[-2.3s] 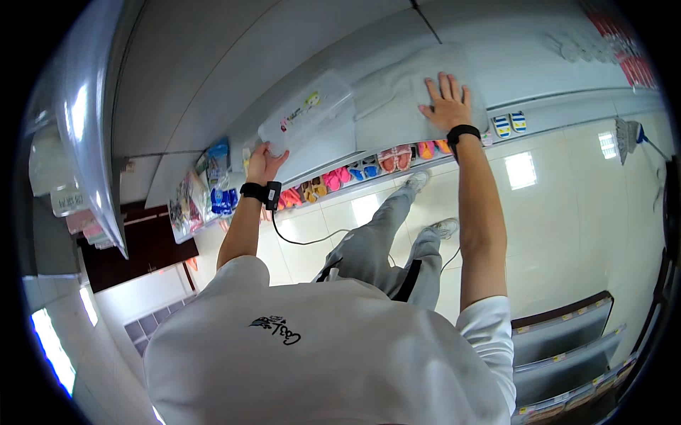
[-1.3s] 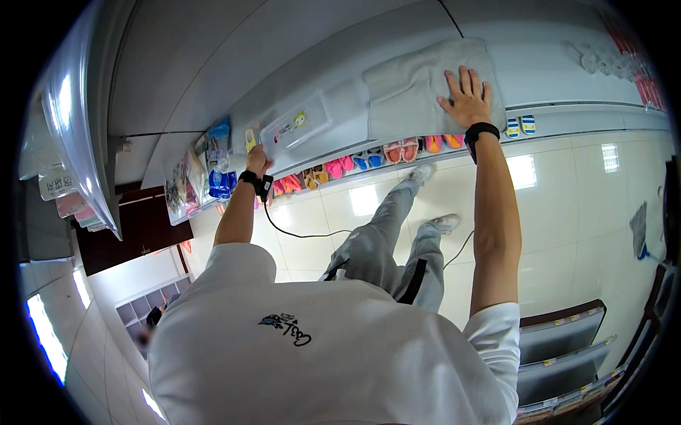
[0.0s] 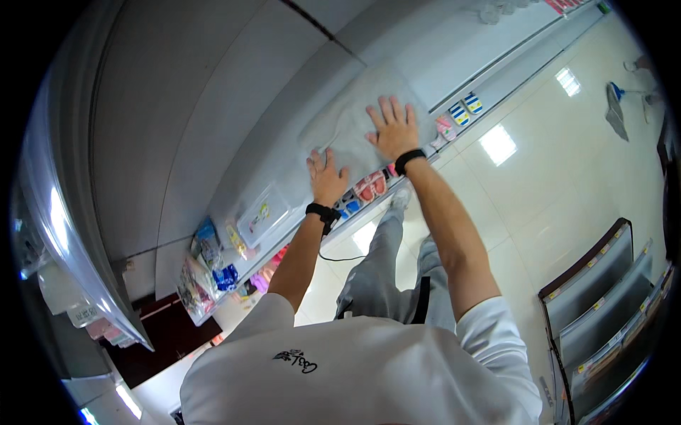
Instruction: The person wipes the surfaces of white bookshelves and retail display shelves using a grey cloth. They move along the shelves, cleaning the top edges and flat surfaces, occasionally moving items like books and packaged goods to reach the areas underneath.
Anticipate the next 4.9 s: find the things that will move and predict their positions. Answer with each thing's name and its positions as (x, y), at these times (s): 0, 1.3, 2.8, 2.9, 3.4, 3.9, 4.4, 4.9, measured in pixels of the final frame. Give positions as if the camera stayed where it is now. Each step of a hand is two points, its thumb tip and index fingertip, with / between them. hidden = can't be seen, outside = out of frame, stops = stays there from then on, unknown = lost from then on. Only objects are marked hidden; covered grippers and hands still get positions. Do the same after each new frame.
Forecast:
grey cloth: (356, 122) (380, 21) (401, 21) (399, 19) (410, 47) (418, 65) (418, 59) (419, 58)
clear glass cup: (488, 14) (488, 14) (488, 14) (488, 14) (488, 14) (479, 8) (368, 55) (292, 192)
left hand: (345, 166)/(327, 147) (358, 36)/(343, 33) (390, 40)/(371, 28) (389, 39)/(371, 27) (393, 74)/(376, 57) (488, 16)/outside (372, 63)/(334, 50) (291, 195)/(273, 182)
right hand: (368, 132)/(370, 104) (384, 21)/(383, 7) (412, 21)/(409, 5) (411, 20)/(407, 5) (418, 53)/(421, 31) (440, 43)/(430, 41) (433, 67)/(434, 41) (434, 65)/(434, 41)

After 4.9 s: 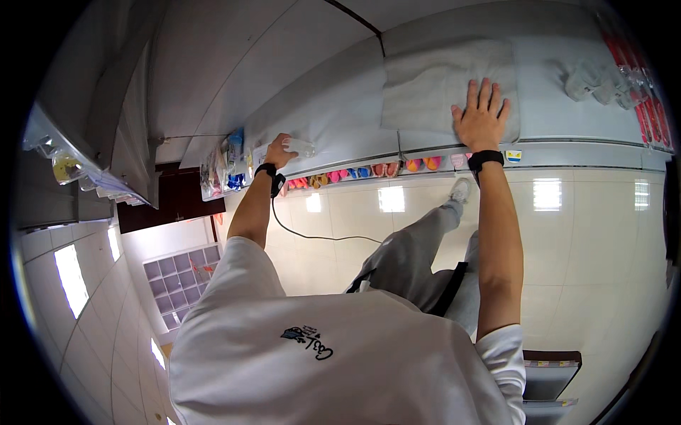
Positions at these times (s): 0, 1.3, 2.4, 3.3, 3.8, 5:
grey cloth: (447, 90) (445, 101) (447, 105) (474, 105) (447, 104) (456, 93)
clear glass cup: (578, 85) (498, 52) (317, 141) stops
clear glass cup: (604, 90) (604, 90) (604, 90) (598, 78) (485, 36) (328, 133)
left hand: (296, 150)/(288, 133) (500, 61)/(472, 16) (310, 135)/(305, 108) (608, 84)/(589, 43) (486, 41)/(465, 10) (318, 142)/(318, 119)
right hand: (459, 104)/(474, 79) (449, 106)/(464, 81) (457, 108)/(473, 82) (482, 97)/(474, 72) (450, 107)/(468, 82) (539, 76)/(558, 66)

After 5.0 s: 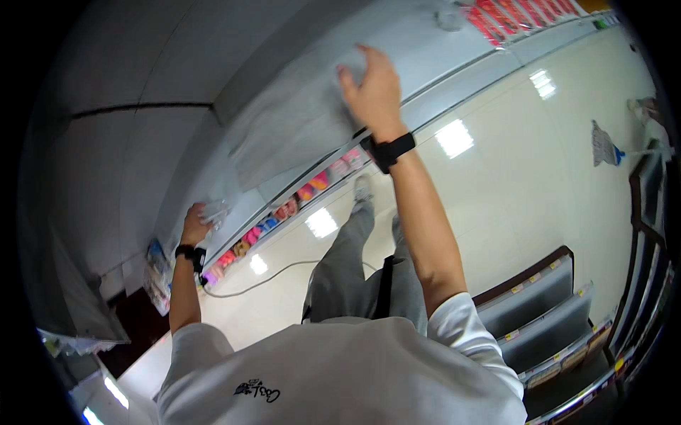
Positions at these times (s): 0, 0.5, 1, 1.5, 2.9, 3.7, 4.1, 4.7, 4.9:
grey cloth: (293, 122) (293, 122) (293, 122) (293, 122) (287, 128) (304, 123) (313, 79) (344, 0) (354, 7)
clear glass cup: (450, 17) (464, 11) (332, 61) (225, 195) (227, 188) (232, 195) hidden hidden hidden
left hand: (213, 222)/(204, 202) (209, 205)/(192, 187) (285, 190)/(266, 168) (311, 184)/(288, 162) (230, 185)/(214, 166) (297, 157)/(280, 131) (310, 109)/(283, 83) (330, 19)/(313, 2) (344, 22)/(321, 7)
right hand: (342, 67)/(359, 43) (448, 11)/(477, 1) (312, 76)/(333, 43) (230, 204)/(221, 178) (297, 139)/(294, 108) (318, 163)/(322, 130) (318, 97)/(329, 69) outside (355, 7)/outside

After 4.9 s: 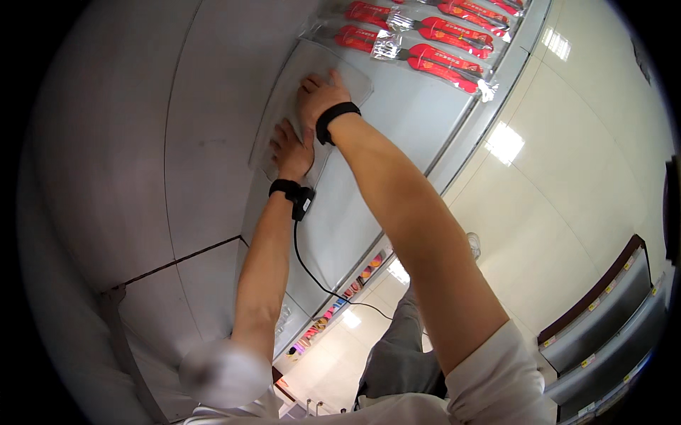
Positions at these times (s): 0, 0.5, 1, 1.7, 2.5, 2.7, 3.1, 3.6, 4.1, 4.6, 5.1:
grey cloth: (309, 108) (367, 177) (354, 139) (349, 131) (401, 168) (400, 175) (409, 169) (401, 168) (419, 162) (586, 140) hidden
left hand: (310, 127)/(284, 118) (373, 200)/(339, 181) (350, 154)/(321, 142) (346, 155)/(318, 141) (395, 201)/(385, 187) (394, 203)/(388, 199) (387, 209)/(385, 207) (387, 180)/(370, 166) (394, 191)/(381, 182) (541, 173)/(523, 149) (649, 146)/(640, 113)
right hand: (308, 110)/(303, 86) (385, 188)/(376, 156) (350, 140)/(338, 116) (357, 132)/(343, 112) (446, 158)/(438, 155) (460, 158)/(465, 143) (440, 181)/(445, 176) (499, 203)/(500, 200) (477, 192)/(481, 186) (534, 200)/(514, 177) (634, 73)/(620, 70)

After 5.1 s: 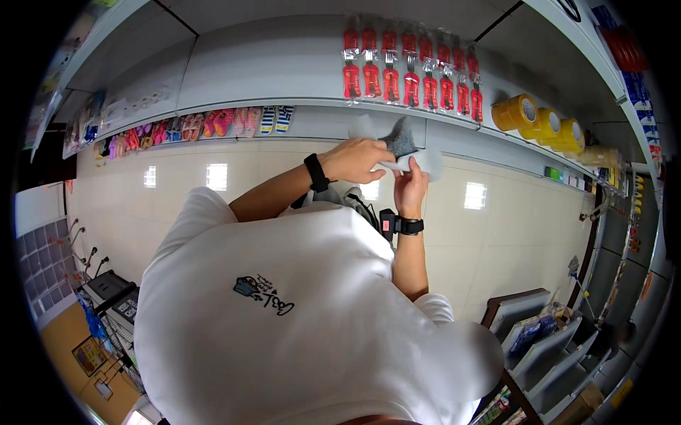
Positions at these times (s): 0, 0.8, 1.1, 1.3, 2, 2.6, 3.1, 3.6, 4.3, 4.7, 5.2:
grey cloth: (398, 149) (442, 192) (416, 160) (388, 136) (237, 95) (330, 123) (391, 166) (382, 196) (328, 224) (362, 226) (333, 194)
fork in red packaging: (351, 81) (347, 83) (300, 100) (242, 109) (200, 101) (197, 107) (193, 93) (184, 95) stops
fork in red packaging: (350, 40) (350, 40) (350, 40) (350, 40) (350, 40) (350, 40) (350, 40) (350, 40) (354, 49) (313, 57) (256, 60)
left hand: (379, 167)/(388, 157) (349, 97)/(349, 98) (282, 101)/(282, 105) (234, 120)/(234, 117) (196, 117)/(193, 121) (197, 128)/(194, 127) (198, 105)/(191, 104) (335, 45)/(333, 39) (356, 62)/(349, 60) (311, 74)/(302, 67) (249, 69)/(249, 69)
right hand: (413, 157)/(408, 151) (461, 204)/(459, 193) (442, 169)/(437, 158) (418, 141)/(412, 131) (258, 91)/(257, 91) (349, 128)/(348, 124) (412, 172)/(424, 171) (394, 196)/(397, 202) (349, 234)/(340, 248) (354, 245)/(362, 246) (345, 208)/(349, 207)

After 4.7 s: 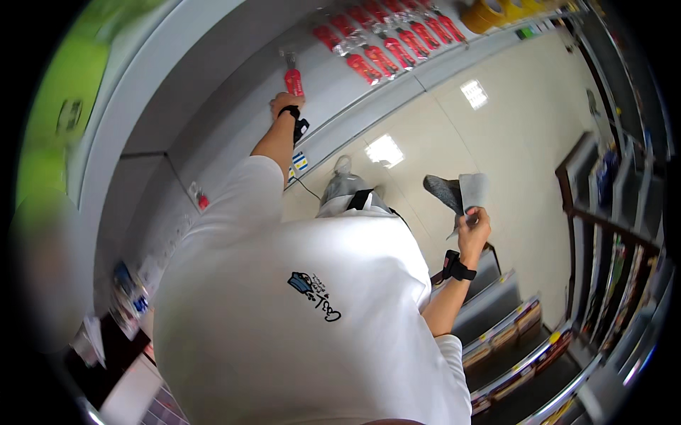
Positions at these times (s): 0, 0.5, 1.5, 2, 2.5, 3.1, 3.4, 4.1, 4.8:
grey cloth: (460, 195) (420, 186) (361, 194) (349, 194) (350, 191) (348, 191) (350, 193) (357, 192) (395, 188)
fork in red packaging: (294, 82) (245, 123) (203, 162) (190, 158) (194, 156) (187, 156) (187, 154) (187, 160) (181, 167)
left hand: (304, 97)/(289, 98) (247, 134)/(246, 133) (201, 161)/(203, 164) (197, 165)/(196, 163) (198, 167)/(196, 164) (204, 156)/(203, 152) (206, 153)/(201, 149) (200, 169)/(200, 165) (222, 156)/(216, 147)
right hand: (464, 215)/(470, 212) (438, 191)/(442, 188) (375, 195)/(380, 194) (366, 196)/(372, 194) (367, 194)/(374, 192) (366, 194)/(373, 191) (368, 195)/(374, 192) (376, 193)/(382, 190) (412, 189)/(417, 187)

